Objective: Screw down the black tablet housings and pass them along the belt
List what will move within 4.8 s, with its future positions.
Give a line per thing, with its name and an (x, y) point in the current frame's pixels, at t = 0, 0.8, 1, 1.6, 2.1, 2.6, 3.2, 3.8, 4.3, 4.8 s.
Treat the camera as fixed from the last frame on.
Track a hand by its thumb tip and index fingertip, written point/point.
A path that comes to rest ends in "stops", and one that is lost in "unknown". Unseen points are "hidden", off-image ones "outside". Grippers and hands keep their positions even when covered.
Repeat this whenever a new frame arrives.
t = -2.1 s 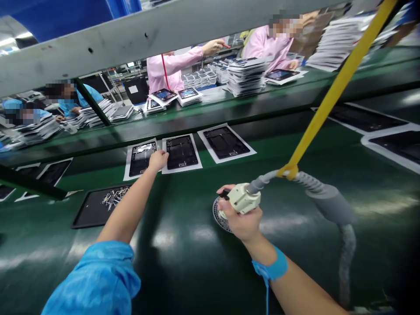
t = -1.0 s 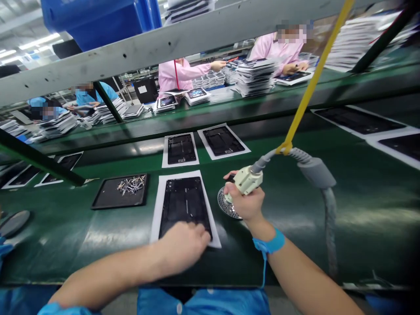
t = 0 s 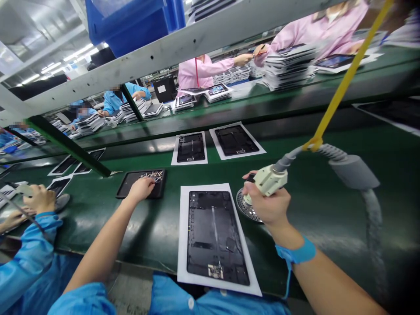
small metal part: hidden (150, 175) (157, 177) (190, 186) (192, 187) (193, 192) hidden hidden hidden hidden
left hand: (152, 184)/(154, 186) (152, 175)/(150, 177) (157, 172)/(154, 175) (192, 184)/(189, 186) (192, 188)/(191, 187) (191, 193)/(194, 195) (191, 203)/(193, 197) (191, 200)/(192, 197) (193, 191)/(192, 194) (192, 191)/(192, 194)

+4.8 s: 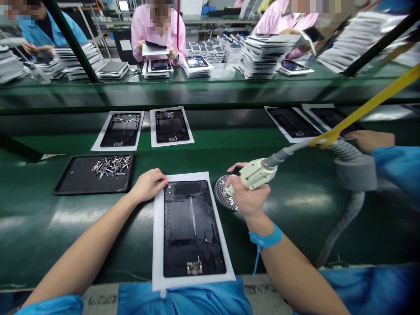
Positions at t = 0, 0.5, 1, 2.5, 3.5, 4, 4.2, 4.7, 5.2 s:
electric screwdriver: (257, 174) (239, 171) (175, 163) (251, 161) (221, 198) (214, 198) (227, 190) (256, 176) (254, 178)
black tablet housing on white sheet: (192, 227) (192, 227) (192, 227) (191, 189) (189, 186) (187, 186) (187, 187) (203, 193) (222, 172)
left hand: (166, 181)/(165, 184) (168, 181)/(168, 185) (168, 181)/(168, 186) (189, 154)/(186, 158) (190, 153)/(188, 156) (187, 152)/(185, 150) (174, 165)/(164, 167) (162, 177)/(158, 179) (158, 161)/(157, 166)
right hand: (229, 174)/(234, 168) (209, 172)/(214, 165) (156, 168)/(160, 161) (226, 163)/(231, 156) (194, 205)/(196, 190) (189, 204)/(193, 190) (202, 194)/(206, 182) (228, 177)/(233, 169) (226, 178)/(231, 170)

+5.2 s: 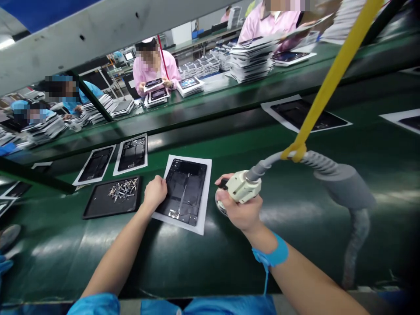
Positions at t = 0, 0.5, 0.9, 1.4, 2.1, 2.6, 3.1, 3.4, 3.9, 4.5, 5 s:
electric screwdriver: (242, 187) (238, 187) (238, 187) (239, 183) (237, 179) (238, 181) (238, 179) (238, 180) (237, 180) (238, 179) (242, 182)
black tablet housing on white sheet: (184, 192) (177, 134) (129, 171) stops
black tablet housing on white sheet: (133, 153) (133, 153) (127, 151) (130, 149) (199, 250) stops
small metal part: hidden hidden hidden hidden hidden hidden hidden (122, 193) (160, 202) (171, 204) hidden
left hand: (163, 179)/(163, 184) (158, 144)/(158, 145) (131, 168)/(135, 167) (137, 158)/(139, 157) outside (122, 201)/(125, 203) (125, 197)/(127, 201) (122, 195)/(123, 199) (157, 204)/(158, 205) (168, 205)/(170, 210) (173, 208)/(172, 199)

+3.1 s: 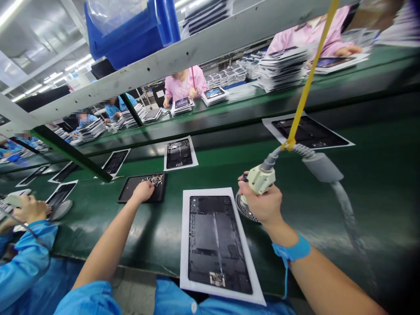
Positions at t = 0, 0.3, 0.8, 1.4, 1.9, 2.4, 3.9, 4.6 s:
electric screwdriver: (260, 179) (260, 180) (259, 179) (260, 179) (264, 181) (271, 179) (214, 180) (197, 179)
small metal part: hidden (150, 184) (182, 195) (192, 199) hidden hidden hidden hidden
left hand: (152, 188)/(153, 192) (150, 186)/(150, 189) (180, 196)/(180, 198) (189, 199)/(190, 204) (194, 202)/(192, 195) (191, 188)/(193, 191) stops
right hand: (238, 182)/(242, 178) (239, 182)/(241, 177) (239, 182)/(242, 179) (239, 182)/(242, 178) (240, 183)/(244, 178) (245, 181)/(249, 176) (197, 183)/(201, 177) (183, 184)/(186, 179)

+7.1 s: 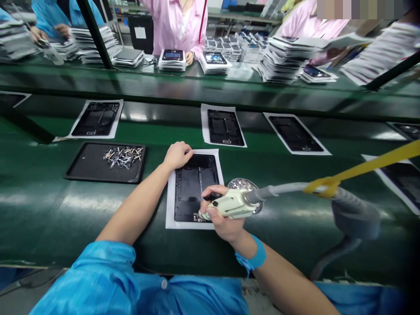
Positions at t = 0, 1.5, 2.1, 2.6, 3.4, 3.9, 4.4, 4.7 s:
electric screwdriver: (233, 204) (274, 177) (269, 178) (270, 173) stops
black tablet housing on white sheet: (197, 187) (204, 108) (172, 117) stops
black tablet housing on white sheet: (224, 127) (224, 127) (215, 119) (214, 144) (203, 232) stops
small metal part: hidden hidden hidden hidden hidden hidden (159, 173) (174, 183)
left hand: (193, 151)/(191, 154) (142, 115)/(143, 119) (199, 143)/(200, 143) (198, 166)/(199, 168) (161, 209)/(160, 210) (125, 165)/(127, 167) (151, 175)/(154, 176) (172, 185)/(173, 189)
right hand: (206, 208)/(210, 191) (248, 175)/(252, 168) (244, 176)/(248, 169) (250, 171)/(252, 164) (247, 172)/(250, 166) stops

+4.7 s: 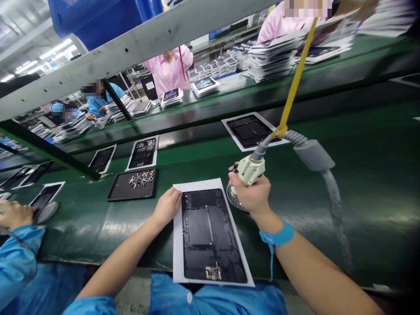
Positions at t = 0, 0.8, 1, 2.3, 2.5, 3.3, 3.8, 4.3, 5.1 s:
electric screwdriver: (250, 169) (252, 170) (254, 170) (256, 169) (257, 169) (188, 173) (187, 174) (258, 167) (256, 163)
black tablet housing on white sheet: (211, 234) (211, 234) (211, 234) (211, 234) (211, 234) (211, 234) (211, 234) (212, 234) (206, 205)
left hand: (180, 196)/(182, 199) (186, 208)/(186, 196) (191, 210)/(186, 195) (185, 191)/(184, 194) (185, 191)/(184, 194) (187, 190)/(189, 192) (187, 189)/(189, 193) (200, 190)/(197, 186) (200, 171)/(198, 173)
right hand: (229, 174)/(233, 168) (229, 174)/(233, 169) (231, 174)/(234, 168) (233, 173)/(238, 166) (234, 172)/(239, 165) (174, 181)/(177, 172) (174, 181)/(177, 173) (234, 168)/(241, 162) (233, 165)/(240, 159)

